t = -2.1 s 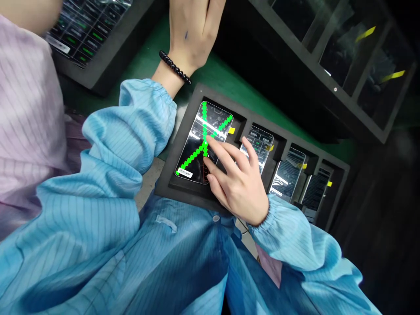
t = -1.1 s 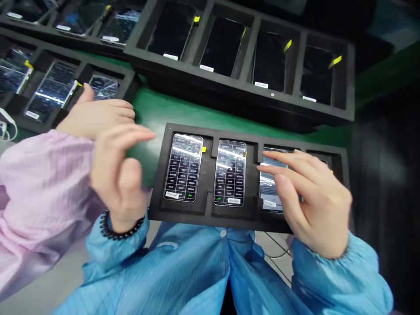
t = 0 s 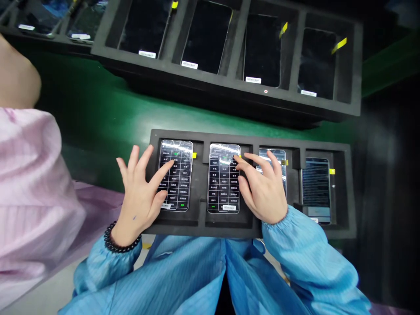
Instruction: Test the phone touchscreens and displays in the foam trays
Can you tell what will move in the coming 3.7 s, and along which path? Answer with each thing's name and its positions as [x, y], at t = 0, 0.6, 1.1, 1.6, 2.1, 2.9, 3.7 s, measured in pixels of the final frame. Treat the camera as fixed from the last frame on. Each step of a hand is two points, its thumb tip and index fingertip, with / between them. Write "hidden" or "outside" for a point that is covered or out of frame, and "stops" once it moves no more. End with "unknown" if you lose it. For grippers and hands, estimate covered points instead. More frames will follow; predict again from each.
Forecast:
left hand: [166, 187]/[174, 159] [169, 182]/[169, 151] [197, 168]/[181, 127] [151, 245]/[154, 206] [146, 248]/[146, 213] [144, 249]/[140, 217] [155, 224]/[159, 191]
right hand: [240, 174]/[233, 168] [252, 171]/[245, 168] [247, 179]/[238, 167] [222, 228]/[214, 207] [220, 232]/[214, 208] [223, 232]/[222, 209] [237, 219]/[225, 207]

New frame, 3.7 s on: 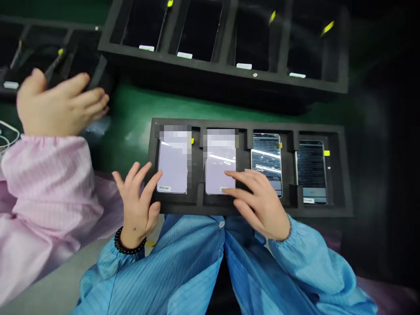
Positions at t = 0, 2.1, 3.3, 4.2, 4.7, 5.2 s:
smartphone with yellow tab: [220, 163] [267, 213] hidden [286, 222] [281, 223] [260, 201]
clear screen film with yellow tab: hidden [269, 214] [326, 247] [295, 191] [289, 174] [262, 138]
left hand: [159, 201]/[162, 171] [255, 206]/[268, 207] unknown
right hand: [234, 194]/[223, 186] [357, 213]/[343, 236] [337, 245]/[323, 242] [392, 209]/[345, 186] [363, 193]/[329, 178] [407, 204]/[396, 193]

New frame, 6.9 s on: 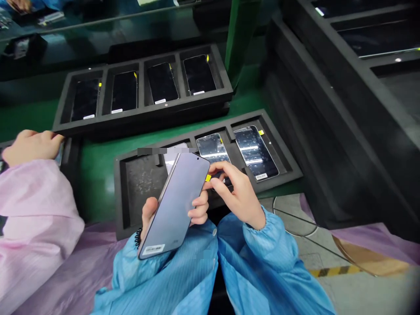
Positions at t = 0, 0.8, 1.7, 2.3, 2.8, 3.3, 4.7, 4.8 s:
smartphone with yellow tab: [175, 206] [205, 215] [213, 210] [218, 206] [219, 211] [220, 204] [147, 183] [147, 183]
clear screen film with yellow tab: [175, 206] [204, 216] [204, 220] [187, 163] [189, 159] [196, 162] hidden hidden
left hand: [152, 194]/[205, 179] [175, 203]/[210, 204] unknown
right hand: [212, 178]/[208, 176] [221, 232]/[221, 236] [206, 189]/[208, 196] [230, 165]/[208, 156] [226, 163]/[206, 150] [227, 163]/[209, 153] [187, 204]/[179, 198] [185, 207]/[175, 196]

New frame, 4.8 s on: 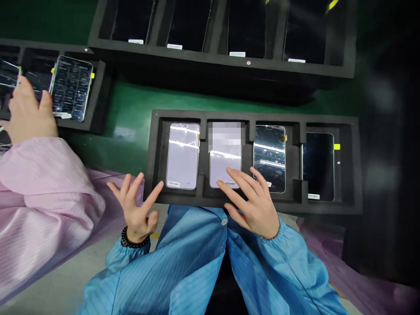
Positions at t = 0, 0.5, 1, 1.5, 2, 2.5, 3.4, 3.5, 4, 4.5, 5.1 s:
left hand: [157, 207]/[160, 184] [162, 215]/[166, 182] [163, 213]/[169, 182] [161, 216]/[164, 184] [161, 217]/[162, 186] [159, 215]/[160, 182] [166, 200]/[179, 163] [171, 183]/[181, 149] [180, 165]/[180, 136] [181, 159]/[173, 129] [193, 140]/[192, 108]
right hand: [225, 201]/[217, 186] [219, 204]/[214, 181] [221, 201]/[217, 183] [222, 200]/[217, 182] [221, 201]/[218, 180] [223, 199]/[217, 180] [247, 168]/[240, 161] [245, 168]/[239, 157] [243, 167]/[238, 152] [245, 154]/[244, 140] [254, 160]/[252, 147]

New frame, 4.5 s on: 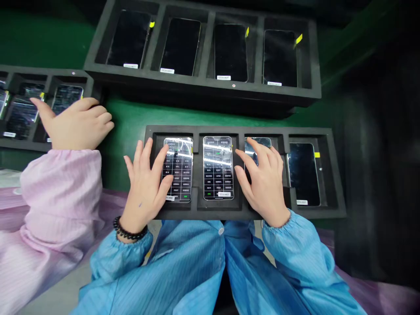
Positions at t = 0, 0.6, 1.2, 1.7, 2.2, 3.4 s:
left hand: [174, 173]/[166, 144] [186, 153]/[184, 123] [185, 157]/[180, 123] [184, 163]/[182, 125] [160, 187]/[160, 159] [168, 192]/[176, 166]
right hand: [235, 166]/[234, 152] [244, 171]/[242, 158] [241, 173]/[237, 162] [241, 173]/[236, 162] [239, 174]/[234, 163] [235, 178]/[229, 166]

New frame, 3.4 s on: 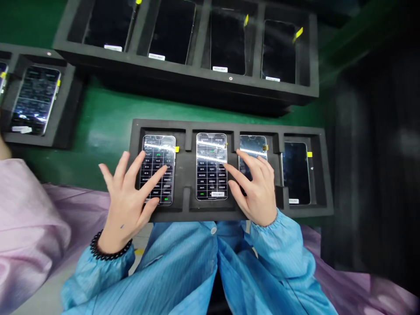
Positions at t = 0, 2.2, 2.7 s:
smartphone with yellow tab: [157, 169] hidden outside
smartphone with yellow tab: [212, 166] hidden outside
black foam tray of phones: [234, 171] outside outside

